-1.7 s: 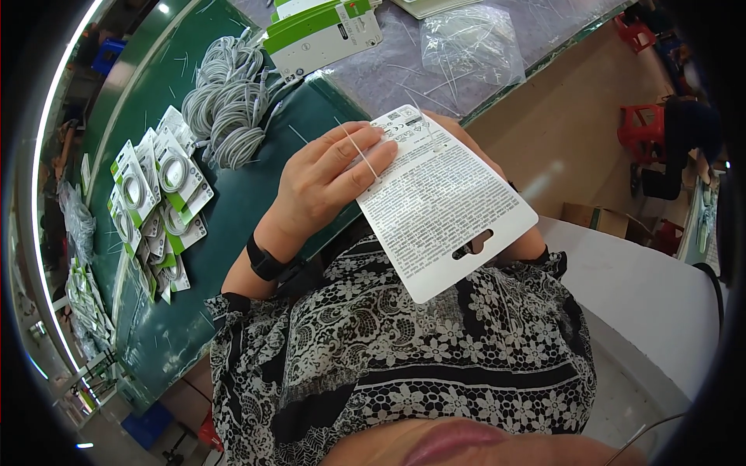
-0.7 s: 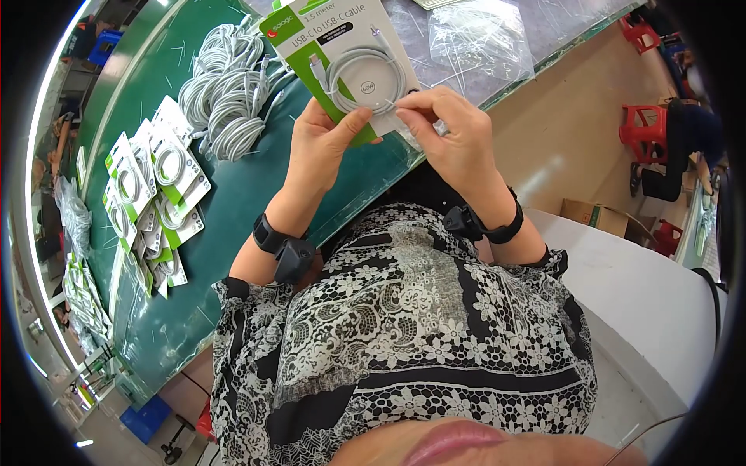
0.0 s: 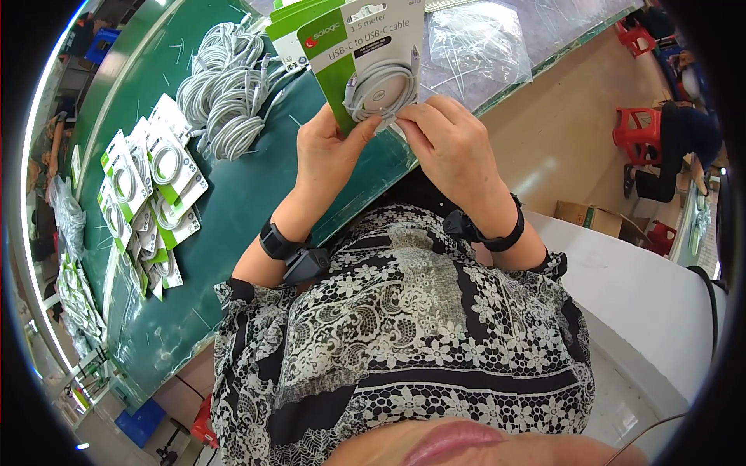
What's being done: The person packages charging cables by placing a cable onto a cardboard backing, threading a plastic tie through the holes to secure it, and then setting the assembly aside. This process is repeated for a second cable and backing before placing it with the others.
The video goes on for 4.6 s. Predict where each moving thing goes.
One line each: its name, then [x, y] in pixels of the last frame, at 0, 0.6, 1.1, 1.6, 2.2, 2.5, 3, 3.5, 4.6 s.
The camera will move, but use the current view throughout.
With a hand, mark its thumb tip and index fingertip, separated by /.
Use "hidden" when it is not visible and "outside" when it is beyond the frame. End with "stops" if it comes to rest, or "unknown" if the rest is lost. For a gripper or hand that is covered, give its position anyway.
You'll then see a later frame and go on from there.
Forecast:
green and white card with cable attached: [368, 64] [372, 65] [395, 104] [343, 57] [343, 59] [337, 65] [343, 68] [350, 64] [365, 52]
thin white plastic tie: [392, 118] [386, 118] [361, 117] [373, 147] [382, 141] [374, 149] [381, 153] [383, 150] [396, 115]
left hand: [375, 120]/[366, 105] [374, 123]/[369, 107] [371, 126]/[370, 106] [366, 116]/[355, 91] [363, 119]/[359, 92] [357, 121]/[355, 97] [363, 124]/[361, 102] [365, 120]/[363, 97] [374, 116]/[367, 93]
right hand: [408, 120]/[407, 114] [403, 122]/[403, 116] [403, 122]/[402, 112] [391, 152]/[391, 144] [397, 149]/[399, 140] [393, 153]/[393, 146] [398, 155]/[398, 148] [402, 149]/[401, 145] [416, 118]/[416, 112]

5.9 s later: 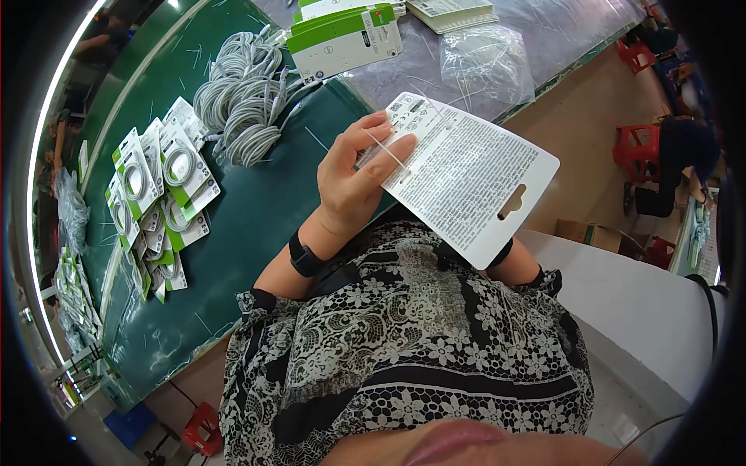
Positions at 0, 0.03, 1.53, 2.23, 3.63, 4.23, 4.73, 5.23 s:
green and white card with cable attached: [460, 175] [461, 175] [385, 82] [376, 80] [411, 88] [393, 103] [394, 109] [393, 111]
thin white plastic tie: [386, 150] [386, 151] [416, 132] [408, 126] [409, 128] [413, 153] [411, 148] [410, 144]
left hand: [397, 157]/[412, 139] [397, 157]/[413, 139] [396, 131]/[388, 112] [390, 123]/[385, 106] [401, 135]/[392, 123] [391, 142]/[396, 127] stops
right hand: [471, 144]/[408, 134] [469, 143]/[407, 134] [432, 133]/[430, 128] [427, 127]/[425, 123] [423, 129]/[424, 123] [417, 144]/[419, 117] [417, 141]/[418, 121] [411, 148]/[409, 134]

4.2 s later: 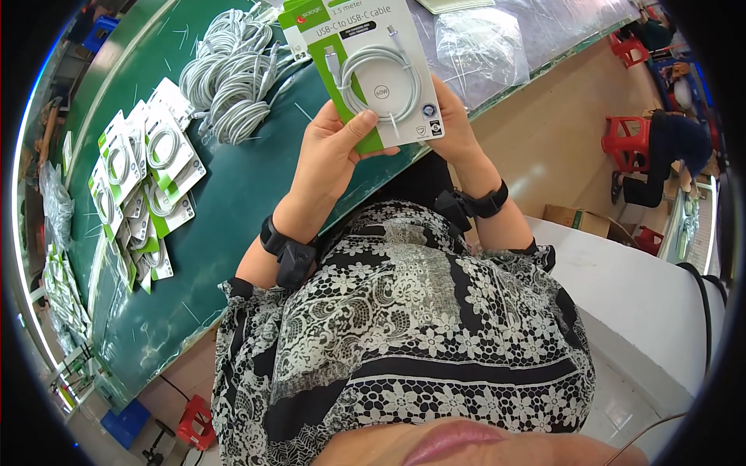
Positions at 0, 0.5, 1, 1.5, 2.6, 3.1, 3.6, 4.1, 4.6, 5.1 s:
green and white card with cable attached: [371, 72] [371, 79] [370, 82] [196, 119] [141, 168] stops
green and white backing card: [320, 28] [320, 28] [320, 28] [320, 28] [320, 28] [332, 22] [314, 23] [327, 77] [336, 76] [316, 110]
coiled white charging cable: hidden hidden hidden hidden hidden [215, 166] [201, 171] [248, 91] [323, 47] [318, 90]
thin white plastic tie: [393, 123] [391, 120] [390, 116] [202, 179] hidden hidden hidden hidden hidden hidden
left hand: [368, 112]/[373, 97] [368, 109]/[374, 98] [367, 108]/[375, 100] [176, 179]/[174, 154] [222, 172]/[196, 151] [195, 178]/[188, 171] [178, 180]/[175, 176] [182, 88]/[190, 85] [297, 30]/[299, 23] [299, 113]/[307, 90]
right hand: [398, 114]/[399, 85] [398, 113]/[399, 91] [392, 121]/[389, 106] [362, 133]/[359, 132] [350, 12]/outside outside outside [338, 44]/[327, 43] [331, 58]/[335, 60] [335, 98]/[332, 89]

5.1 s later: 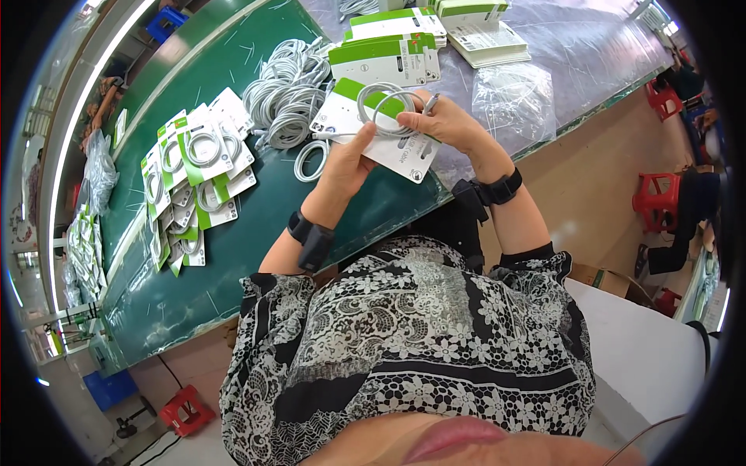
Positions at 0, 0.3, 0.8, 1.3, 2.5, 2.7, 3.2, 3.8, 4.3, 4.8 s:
green and white backing card: [375, 128] [377, 131] [382, 133] [389, 139] [387, 135] [391, 137] [390, 142] [390, 146] [399, 145] [396, 152]
coiled white charging cable: [386, 110] [392, 122] [397, 120] [402, 127] [400, 118] [406, 119] [401, 120] [404, 122] [404, 129] [402, 137]
left hand: [372, 122]/[376, 109] [381, 133]/[370, 113] [383, 131]/[376, 112] [388, 137]/[383, 120] [394, 133]/[386, 117] [399, 135]/[391, 118] [395, 138]/[386, 121] [393, 140]/[386, 124] [386, 142]/[398, 132] [396, 148]/[392, 135]
right hand: [398, 116]/[394, 112] [402, 125]/[407, 109] [417, 133]/[411, 111] [416, 136]/[413, 127] [415, 143]/[431, 111] [415, 149]/[430, 107] [416, 142]/[426, 114] [414, 150]/[414, 134] [409, 157]/[407, 144] [416, 161]/[410, 147]

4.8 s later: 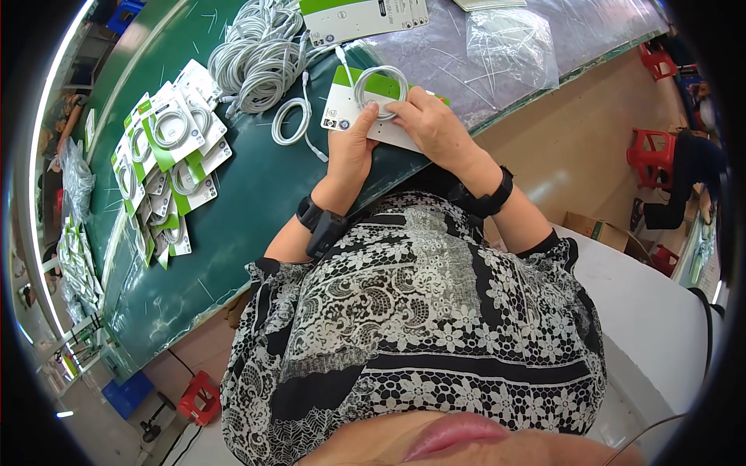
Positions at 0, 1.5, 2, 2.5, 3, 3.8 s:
green and white backing card: [380, 110] [385, 99] [400, 99] [413, 77] [437, 81] outside
coiled white charging cable: [381, 92] [381, 93] [398, 88] [400, 64] [414, 65] outside
left hand: [375, 106]/[370, 91] [374, 108]/[374, 91] [392, 102]/[381, 83] [393, 87]/[376, 66] [407, 84]/[392, 60] [340, 13]/[364, 9]
right hand: [402, 121]/[393, 104] [409, 115]/[391, 106] [426, 111]/[411, 103] [489, 71]/[498, 69] [500, 80]/[504, 76] [442, 54]/[442, 48]

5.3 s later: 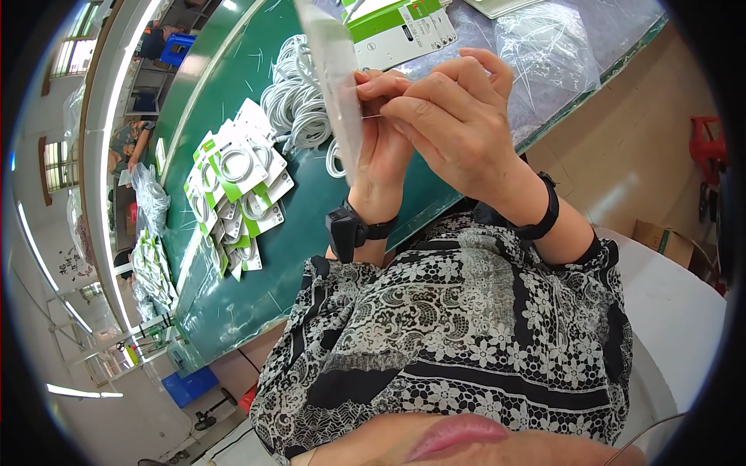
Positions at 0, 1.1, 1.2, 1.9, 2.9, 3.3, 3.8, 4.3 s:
green and white backing card: [336, 87] [411, 90] [410, 91] [399, 99] [400, 101] [426, 131] [439, 136] [415, 122]
coiled white charging cable: hidden [379, 82] [378, 83] [384, 91] [390, 95] [453, 139] [476, 172] [433, 159]
thin white plastic tie: [372, 116] [410, 117] [409, 118] [394, 139] [402, 118] [397, 115] [388, 111] [378, 106]
left hand: [331, 90]/[347, 76] [371, 109]/[387, 94] [371, 110]/[386, 95] [376, 117]/[378, 101] [390, 118]/[394, 104] [419, 154]/[404, 131] [412, 164]/[395, 144] [402, 156]/[383, 130]
right hand: [401, 116]/[397, 106] [425, 115]/[419, 96] [424, 116]/[418, 96] [415, 135]/[403, 133] [417, 115]/[413, 113] [438, 148]/[432, 138] [431, 171]/[425, 150] [422, 166]/[415, 161]

